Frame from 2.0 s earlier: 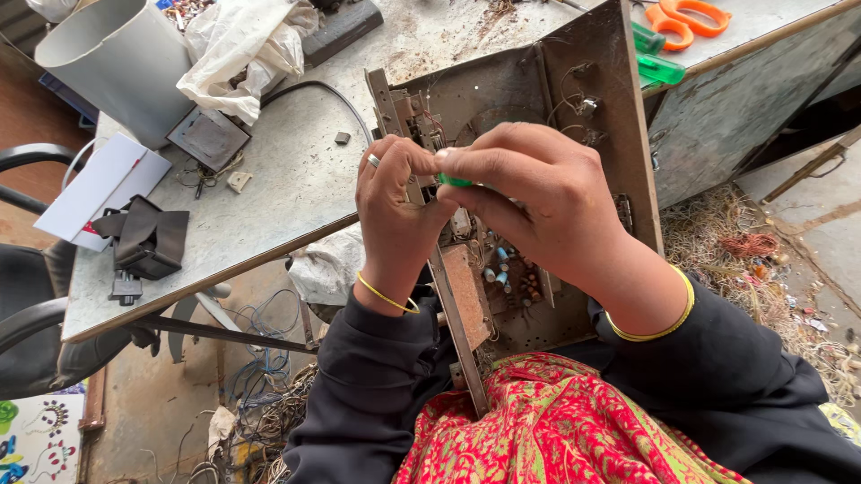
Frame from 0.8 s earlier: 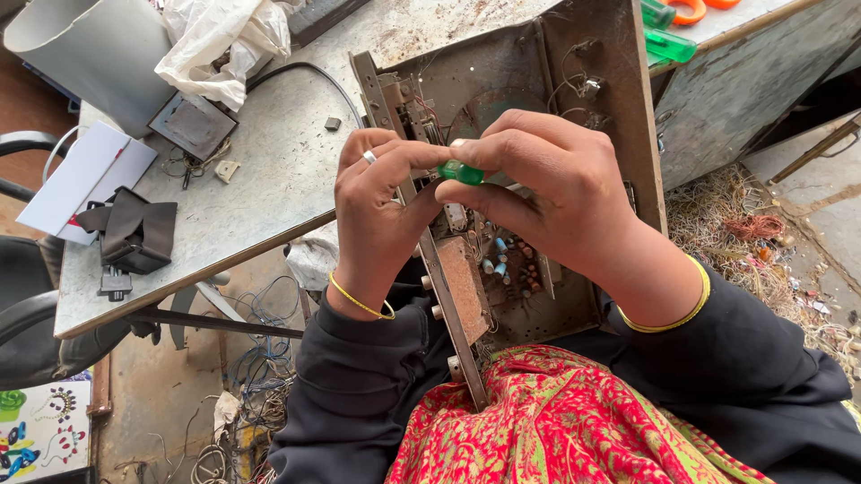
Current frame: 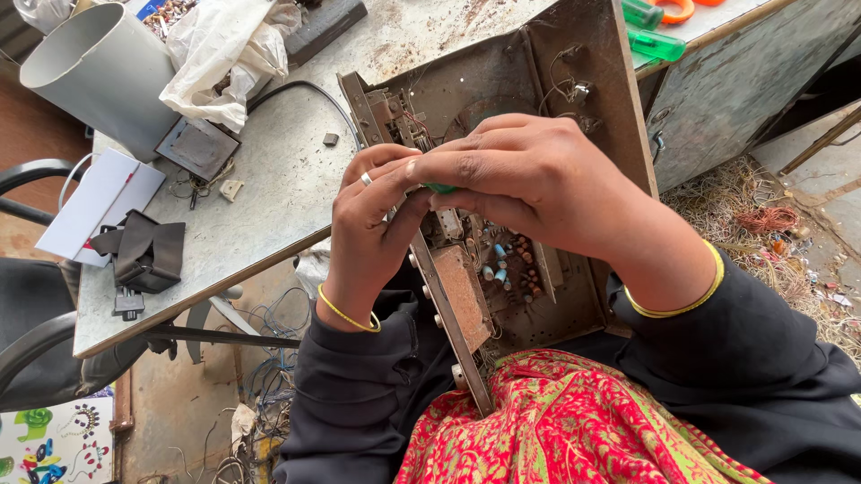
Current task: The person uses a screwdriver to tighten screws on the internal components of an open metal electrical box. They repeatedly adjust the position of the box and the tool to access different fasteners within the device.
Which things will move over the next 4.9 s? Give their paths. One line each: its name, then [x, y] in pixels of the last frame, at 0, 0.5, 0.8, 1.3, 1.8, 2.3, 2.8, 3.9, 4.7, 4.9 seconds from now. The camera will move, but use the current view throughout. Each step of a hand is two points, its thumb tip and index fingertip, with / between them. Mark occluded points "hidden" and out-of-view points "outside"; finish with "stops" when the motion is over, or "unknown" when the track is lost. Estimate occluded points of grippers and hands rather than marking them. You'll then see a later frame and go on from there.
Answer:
open metal electrical box: [518, 242] [523, 249] [516, 252] [512, 255] [517, 256] [507, 243] [505, 218] [500, 213] [539, 200] [531, 196]
short green screwdriver: [440, 187] [431, 187] [434, 175] [423, 189] [444, 183] [460, 177] [473, 173] [526, 288] [745, 112] outside
left hand: [432, 192]/[434, 163] [428, 197]/[429, 164] [429, 184]/[429, 155] [429, 193]/[412, 170] [440, 196]/[414, 169] [447, 194]/[442, 168] [423, 222]/[388, 183] [443, 290]/[452, 272] [469, 247]/[457, 236] [494, 242]/[478, 201]
right hand: [445, 212]/[419, 168] [416, 213]/[410, 162] [420, 191]/[417, 146] [422, 213]/[387, 171] [429, 227]/[392, 206] [441, 209]/[437, 173] [489, 177]/[505, 166] [553, 309]/[537, 278] [725, 135]/[718, 98] [737, 15]/outside

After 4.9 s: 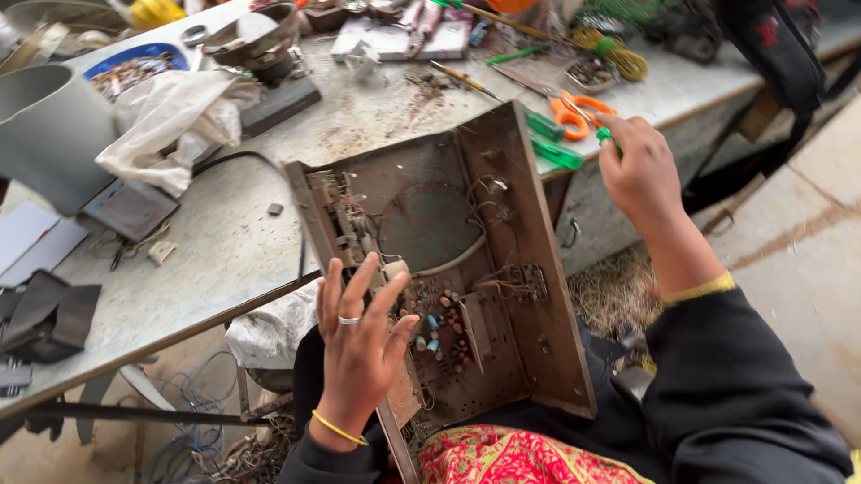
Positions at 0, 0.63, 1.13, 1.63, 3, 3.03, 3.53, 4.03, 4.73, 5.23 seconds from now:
open metal electrical box: [451, 276] [430, 264] [420, 279] [407, 297] stops
short green screwdriver: [600, 130] [571, 129] [547, 128] stops
long green-handled screwdriver with yellow sleeve: [495, 98] [492, 98] [526, 83] [433, 356] [548, 212] [545, 214] [535, 217] [529, 219] [520, 222] [535, 216]
left hand: [415, 318]/[402, 280] [405, 315]/[397, 280] [398, 322]/[379, 284] [285, 362]/[301, 323] [174, 324]/[107, 301] [173, 325]/[107, 301] [174, 326]/[113, 298] [183, 325]/[125, 296] [192, 323]/[137, 291] [192, 320]/[138, 290]
right hand: [609, 142]/[598, 117] [542, 104]/[538, 103] [612, 153]/[597, 160] [575, 338]/[570, 342] [743, 218]/[726, 216] [734, 218]/[720, 221] [709, 218]/[679, 191] unknown

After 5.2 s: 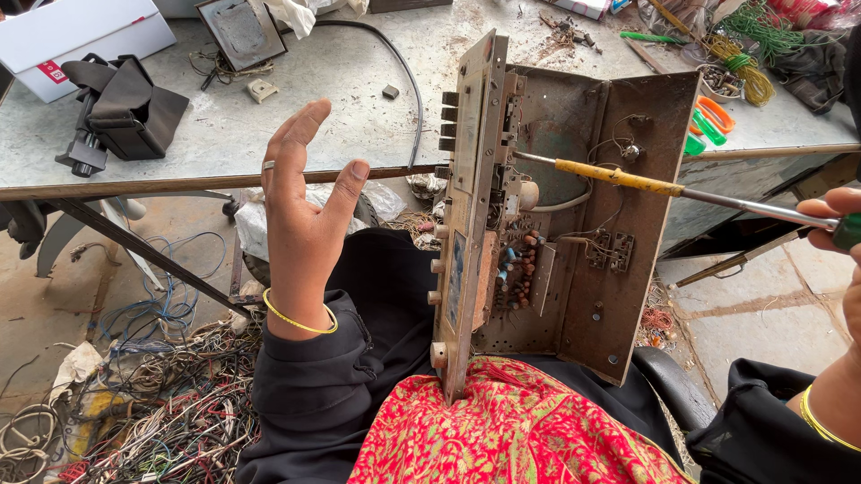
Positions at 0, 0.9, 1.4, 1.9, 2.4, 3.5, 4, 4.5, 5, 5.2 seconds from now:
long green-handled screwdriver with yellow sleeve: [686, 192] [680, 192] [641, 210] [643, 187] [679, 193] [663, 203] [668, 196] [677, 224] [677, 231] [681, 233]
left hand: [367, 164]/[328, 112] [374, 166]/[334, 113] [390, 170]/[353, 116] [579, 205]/[598, 149] [592, 189]/[613, 165] [605, 201]/[627, 180] [613, 199]/[632, 176] [607, 223]/[624, 196] [578, 211]/[589, 194] [573, 210]/[584, 194]
right hand: [856, 241]/[817, 210] [835, 245]/[814, 212] [766, 291]/[806, 258] [698, 230]/[722, 192] outside outside outside outside outside outside

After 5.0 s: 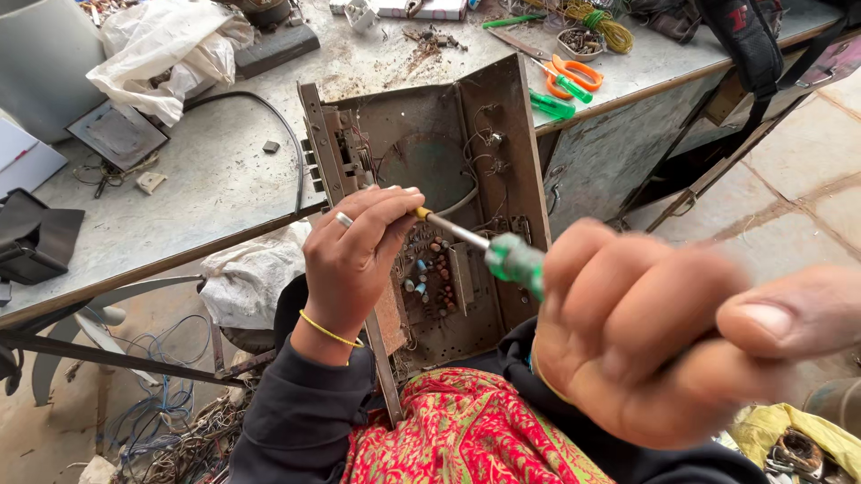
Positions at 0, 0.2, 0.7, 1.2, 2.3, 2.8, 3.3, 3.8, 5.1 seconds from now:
long green-handled screwdriver with yellow sleeve: [433, 219] [426, 223] [405, 234] [415, 194] [392, 145] [390, 153] [385, 157] [382, 150] [397, 150]
left hand: [415, 210]/[412, 194] [411, 211]/[409, 195] [415, 201]/[385, 200] [400, 191]/[399, 170] [392, 164]/[368, 159] [392, 173]/[382, 164] [394, 172]/[377, 166] [388, 174]/[376, 162] [402, 172]/[386, 160]
right hand: [785, 381]/[748, 312] outside/[600, 442] [616, 389]/[590, 351] [600, 323]/[546, 245] [490, 100]/[466, 93] [481, 94]/[450, 30] [430, 152]/[407, 85] [438, 130]/[447, 26] [468, 138]/outside

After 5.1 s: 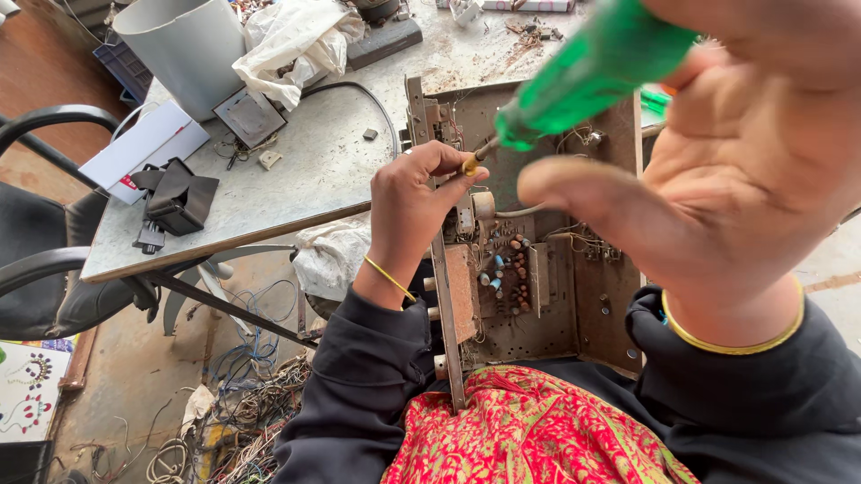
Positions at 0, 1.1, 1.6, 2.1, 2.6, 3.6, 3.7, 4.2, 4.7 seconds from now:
open metal electrical box: [527, 231] [535, 240] [528, 231] [549, 207] [542, 237] [537, 224] stops
long green-handled screwdriver with yellow sleeve: [482, 153] [582, 202] [580, 244] [617, 294] [645, 333] [581, 337] [566, 337] [558, 344] [570, 330]
left hand: [482, 172]/[468, 161] [447, 196]/[445, 171] [430, 212]/[425, 184] [444, 205]/[441, 168] [440, 241]/[434, 205] [558, 342]/[585, 317] [549, 344]/[573, 322] [541, 351]/[563, 330] [533, 342]/[553, 322]
right hand: [553, 151]/outside [768, 226]/[762, 179] [664, 303]/[649, 261] unknown

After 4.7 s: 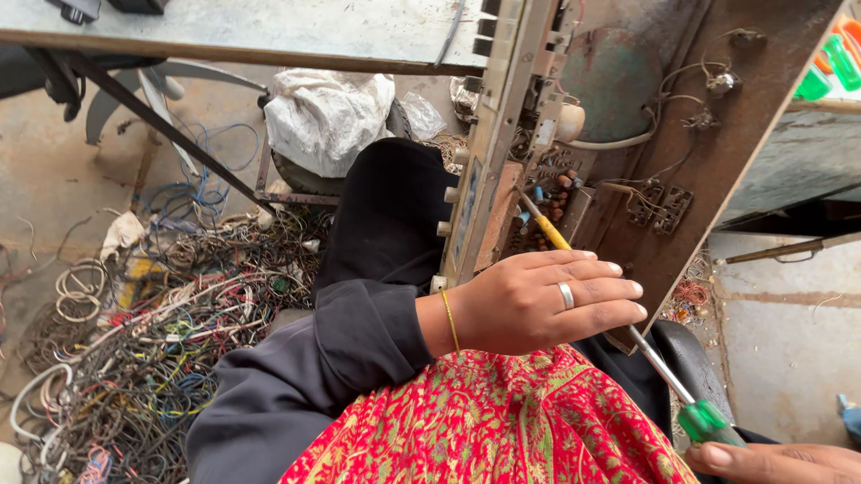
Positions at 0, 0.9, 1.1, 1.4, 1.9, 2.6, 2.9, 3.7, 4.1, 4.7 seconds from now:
long green-handled screwdriver with yellow sleeve: [612, 307] [610, 283] [626, 294] [650, 294] [610, 320] [574, 332] [594, 395] [599, 462] [520, 308] [492, 307]
left hand: [600, 322]/[639, 308] [573, 251]/[603, 233] [566, 265]/[593, 255] [573, 271]/[591, 260] [565, 269]/[570, 247] [600, 293]/[611, 268] [591, 285]/[606, 259] [598, 267]/[621, 235] [518, 279]/[533, 273] [502, 272]/[537, 276]
right hand: outside/[716, 442] [691, 425]/[792, 386] outside outside outside outside outside outside outside outside

